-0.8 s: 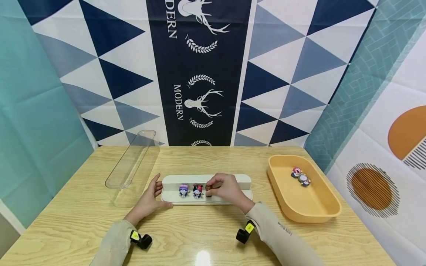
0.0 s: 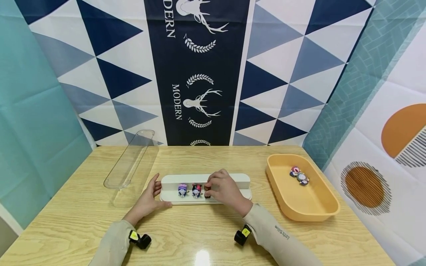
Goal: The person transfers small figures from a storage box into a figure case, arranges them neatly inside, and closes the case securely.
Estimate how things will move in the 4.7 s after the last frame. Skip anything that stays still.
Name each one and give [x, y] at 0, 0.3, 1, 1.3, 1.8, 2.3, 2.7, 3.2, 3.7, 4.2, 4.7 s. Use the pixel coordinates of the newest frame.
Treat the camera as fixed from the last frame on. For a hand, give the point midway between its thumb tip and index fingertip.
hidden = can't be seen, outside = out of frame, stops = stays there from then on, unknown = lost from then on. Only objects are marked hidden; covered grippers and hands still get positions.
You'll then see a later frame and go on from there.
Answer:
right hand: [212, 191] [212, 189] [218, 186] [227, 185] [240, 178] [256, 166] [268, 159] [283, 156] [293, 160] [296, 166] [300, 171]

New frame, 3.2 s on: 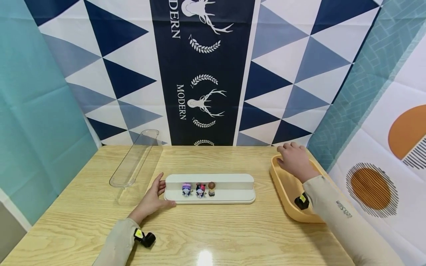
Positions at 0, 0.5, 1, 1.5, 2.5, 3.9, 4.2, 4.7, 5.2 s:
small figure with pink hat: hidden hidden hidden hidden [294, 168] [279, 159] [274, 159] [267, 161] [254, 167]
right hand: [287, 157] [297, 161] [301, 166] [304, 172] [298, 169] [283, 159] [278, 159] [269, 160] [256, 167]

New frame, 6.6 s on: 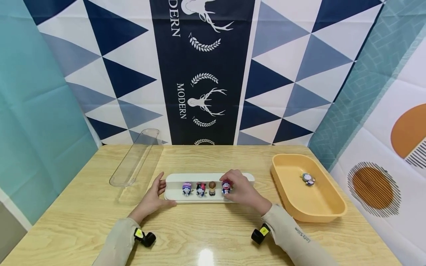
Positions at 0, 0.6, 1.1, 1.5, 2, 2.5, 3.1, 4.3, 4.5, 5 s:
right hand: [230, 188] [227, 190] [226, 191] [227, 188] [227, 185] [239, 182] [261, 170] [297, 161] [301, 163] [304, 168]

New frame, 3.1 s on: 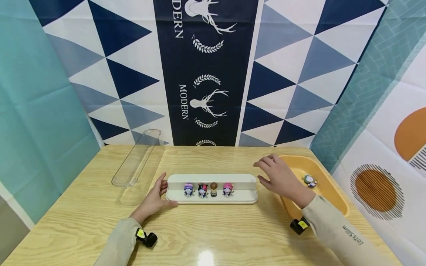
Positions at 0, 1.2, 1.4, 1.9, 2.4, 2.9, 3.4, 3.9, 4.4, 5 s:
small figure with teal hat: [310, 181] [310, 181] [310, 181] [310, 181] [309, 180] [308, 179] [307, 177] [301, 169] [292, 161] [277, 158]
right hand: [264, 171] [300, 163] [303, 165] [307, 170] [313, 177] [316, 179] [315, 180] [304, 173] [294, 162] [279, 159]

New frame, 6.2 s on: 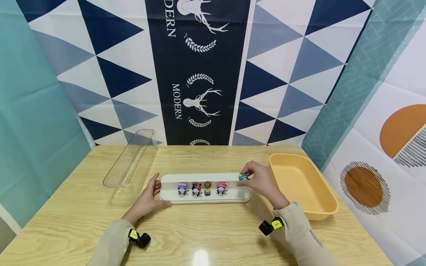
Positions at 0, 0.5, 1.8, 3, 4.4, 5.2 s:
small figure with teal hat: [244, 178] [236, 187] stops
right hand: [246, 180] [240, 189] [235, 187] [246, 187] [251, 189] [251, 189]

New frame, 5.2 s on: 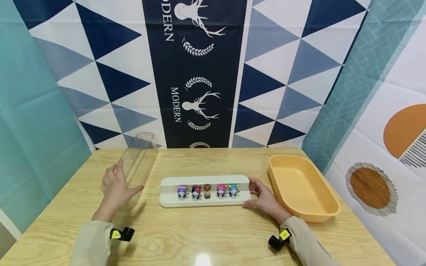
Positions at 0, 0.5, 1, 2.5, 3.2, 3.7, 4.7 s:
clear plastic case lid: [133, 166] [133, 166] [130, 164] [167, 149] [200, 162] [201, 166] [206, 176]
left hand: [138, 173] [132, 179] [126, 174] [137, 158] [168, 156] [171, 158] [177, 165]

